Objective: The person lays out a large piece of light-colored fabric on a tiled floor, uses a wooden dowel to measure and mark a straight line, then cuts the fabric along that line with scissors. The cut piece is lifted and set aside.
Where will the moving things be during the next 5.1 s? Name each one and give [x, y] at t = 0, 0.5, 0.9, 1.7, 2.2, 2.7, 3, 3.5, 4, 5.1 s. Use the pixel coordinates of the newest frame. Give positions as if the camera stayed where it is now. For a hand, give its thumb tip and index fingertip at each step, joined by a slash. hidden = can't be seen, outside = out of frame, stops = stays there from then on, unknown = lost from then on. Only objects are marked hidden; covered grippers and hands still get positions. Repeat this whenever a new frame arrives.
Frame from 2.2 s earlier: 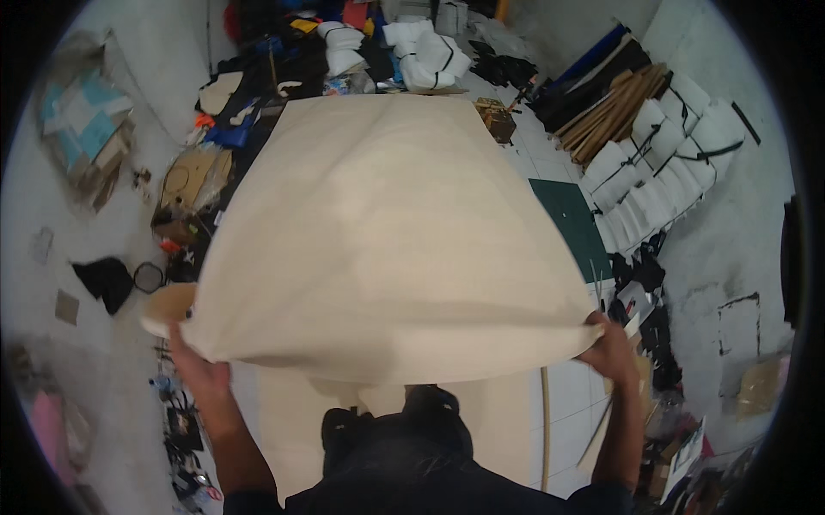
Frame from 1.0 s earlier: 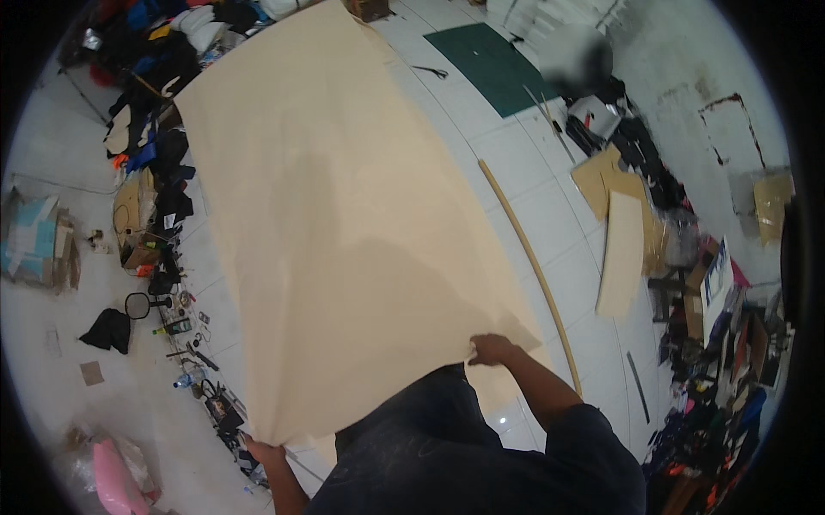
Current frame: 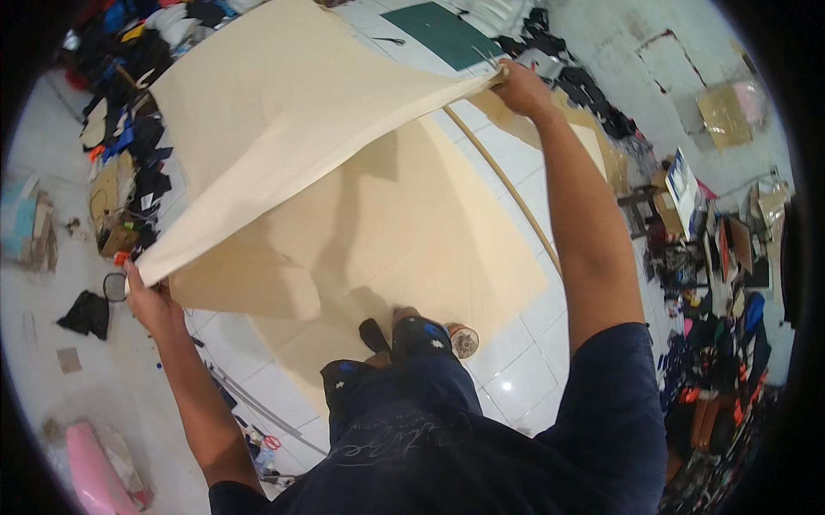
large cream fabric sheet: [277, 103] [324, 158] [426, 265] [412, 248] [401, 272] [386, 279] [418, 292] [438, 335] [379, 299] [432, 330]
left hand: [127, 265]/[139, 256] [152, 403]/[153, 377] [355, 480]/[347, 464] [423, 435]/[420, 430] [422, 388]/[422, 385] [374, 398]/[371, 395] [301, 394]/[296, 391] [315, 432]/[307, 428] [359, 410]/[348, 413] [295, 430]/[283, 435]
right hand: [490, 86]/[493, 72] [575, 134]/[577, 121] [574, 300]/[578, 294] [572, 297]/[575, 295] [536, 290]/[535, 286] [540, 281]/[540, 275] [545, 214]/[548, 206] [572, 250]/[573, 243] [532, 280]/[529, 277] [559, 215]/[564, 206]

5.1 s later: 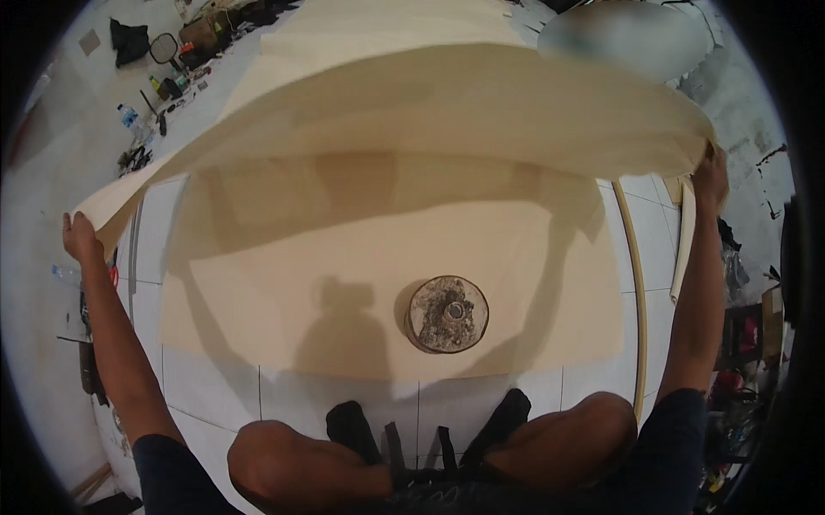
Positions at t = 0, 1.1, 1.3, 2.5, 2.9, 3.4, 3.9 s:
large cream fabric sheet: [412, 84] [383, 138] [401, 178] [415, 236] [436, 206] [450, 202] [485, 97]
orange tin can with grimy lid: [449, 314] [443, 308] [452, 307] [463, 415] [469, 416] stops
left hand: [98, 217]/[90, 218] [248, 296]/[261, 304] [270, 293]/[286, 302] [274, 327]/[282, 329] [254, 326]/[262, 327] [233, 313]/[240, 313] [115, 230]/[124, 223]
right hand: [719, 148]/[724, 143] [476, 336]/[481, 299] [463, 321]/[469, 295] [497, 416]/[503, 397] [607, 328]/[602, 343] [613, 309]/[609, 310] [735, 179]/[735, 170]

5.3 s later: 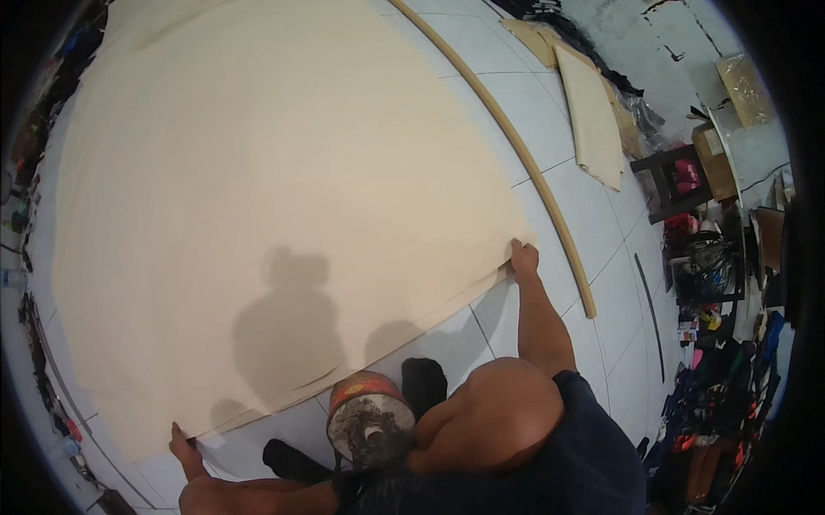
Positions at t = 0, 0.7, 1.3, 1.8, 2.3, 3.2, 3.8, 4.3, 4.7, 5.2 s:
large cream fabric sheet: [258, 161] [252, 161] [260, 169] [270, 165] [278, 242] [136, 285] [117, 293] [128, 271] [117, 316] [120, 311]
left hand: [170, 421]/[178, 421] [171, 424]/[178, 422] [167, 427]/[176, 427] [167, 427]/[176, 428] [167, 430]/[173, 429] [154, 438]/[154, 436] [142, 445]/[153, 450] [43, 368]/[47, 369] [95, 440]/[100, 439] [144, 440]/[150, 441]
right hand: [512, 238]/[515, 249] [518, 246]/[517, 256] [517, 250]/[510, 260] [513, 235]/[532, 225] [493, 222]/[510, 203] [430, 305]/[429, 255] [441, 306]/[440, 247] [443, 292]/[443, 247] [434, 291]/[437, 250] [449, 289]/[450, 246]

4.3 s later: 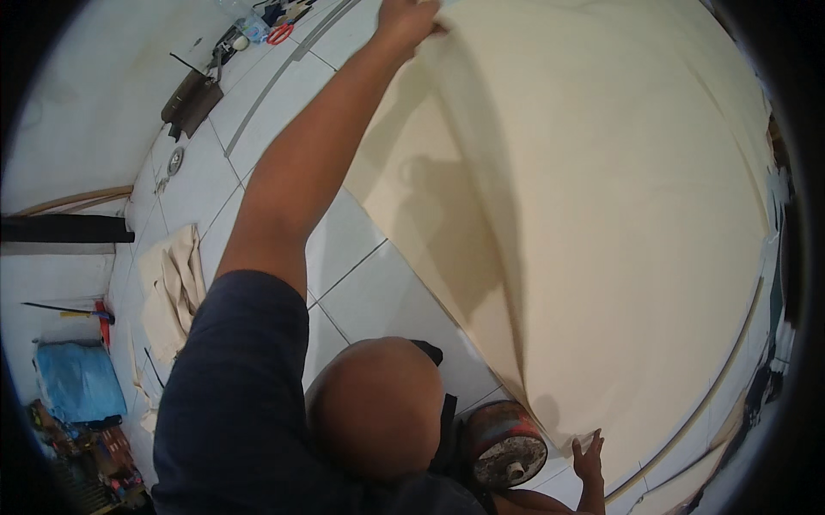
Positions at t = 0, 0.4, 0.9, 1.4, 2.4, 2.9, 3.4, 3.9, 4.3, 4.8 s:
large cream fabric sheet: [606, 180] [573, 174] [563, 169] [565, 178] [606, 182] [631, 285] [648, 286] [652, 116] stops
orange tin can with grimy lid: [504, 445] [504, 445] [504, 445] [504, 445] [504, 445] [504, 445] [504, 445] [508, 445] [505, 449] [563, 390]
left hand: [433, 6]/[422, 10] [322, 83]/[323, 90] [326, 146]/[324, 152] [321, 150]/[313, 156] [464, 233]/[464, 193] [489, 277]/[512, 245] [499, 300]/[528, 270] [464, 255]/[461, 216] [425, 224]/[405, 190] [413, 219]/[398, 186]
right hand: [573, 444]/[601, 430] [577, 439]/[601, 427] [578, 448]/[603, 435] [576, 445]/[602, 431] [565, 440]/[595, 430] [575, 414]/[601, 408] [609, 456]/[613, 466] [509, 476]/[521, 451] [509, 472]/[525, 474] [560, 411]/[575, 413]

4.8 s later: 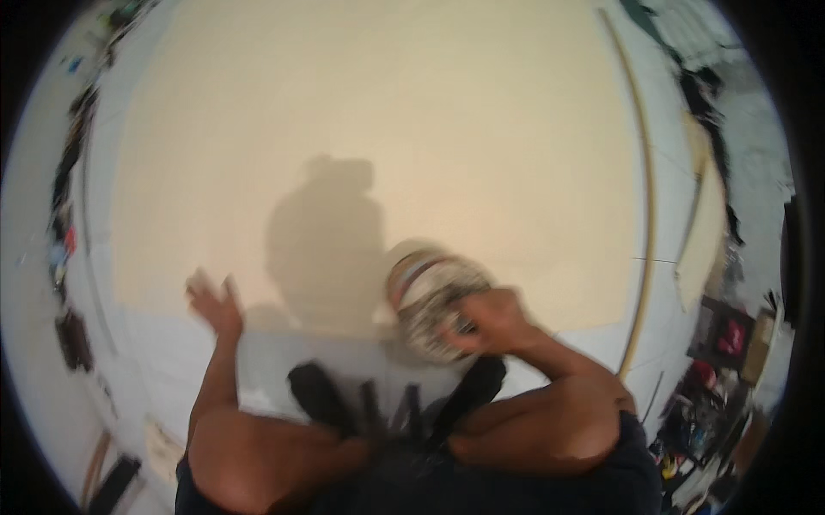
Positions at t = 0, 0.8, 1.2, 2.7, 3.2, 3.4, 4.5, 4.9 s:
large cream fabric sheet: [380, 122] [380, 122] [380, 122] [380, 122] [380, 122] [380, 122] [380, 122] outside
orange tin can with grimy lid: [437, 301] [422, 289] stops
left hand: [227, 281]/[197, 273] [358, 478]/[327, 432] [73, 340]/[67, 371] [709, 35]/[701, 38] outside unknown
right hand: [443, 328]/[462, 316] [602, 481]/[601, 458] outside [756, 213]/[755, 216] unknown

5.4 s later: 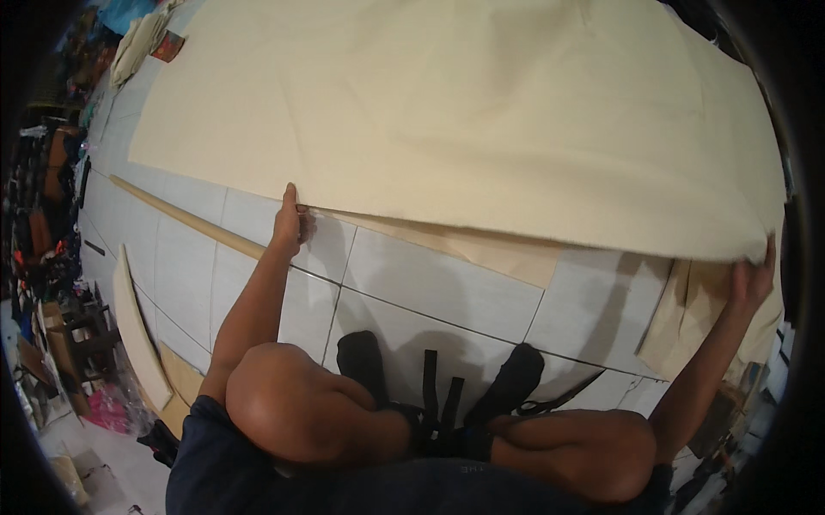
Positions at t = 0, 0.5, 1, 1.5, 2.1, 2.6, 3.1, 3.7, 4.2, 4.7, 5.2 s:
large cream fabric sheet: [445, 97] [447, 102] [467, 60] [408, 72] [392, 81] [409, 97] [475, 124] [446, 38] [336, 41] stops
long wooden dowel: [184, 216] [184, 216] [184, 216] [184, 216] [184, 216] [184, 216] [184, 216] [184, 216] [184, 216] [180, 224] [237, 111]
left hand: [296, 187]/[304, 208] [313, 193]/[306, 207] [304, 196]/[302, 208] [303, 189]/[302, 199] [300, 187]/[304, 197] [294, 200]/[296, 208] [297, 197]/[279, 198] [388, 207]/[373, 170] [367, 189]/[353, 168] [258, 233]/[248, 244] [385, 244]/[381, 234]
right hand: [765, 243]/[755, 227] [657, 297]/[649, 305] [657, 300]/[648, 307] [678, 278]/[668, 275] [660, 298]/[649, 296] [637, 296]/[629, 307] [641, 310]/[634, 326] [628, 305]/[632, 320] [591, 273]/[608, 250] [522, 229]/[523, 199] [370, 204]/[376, 173]

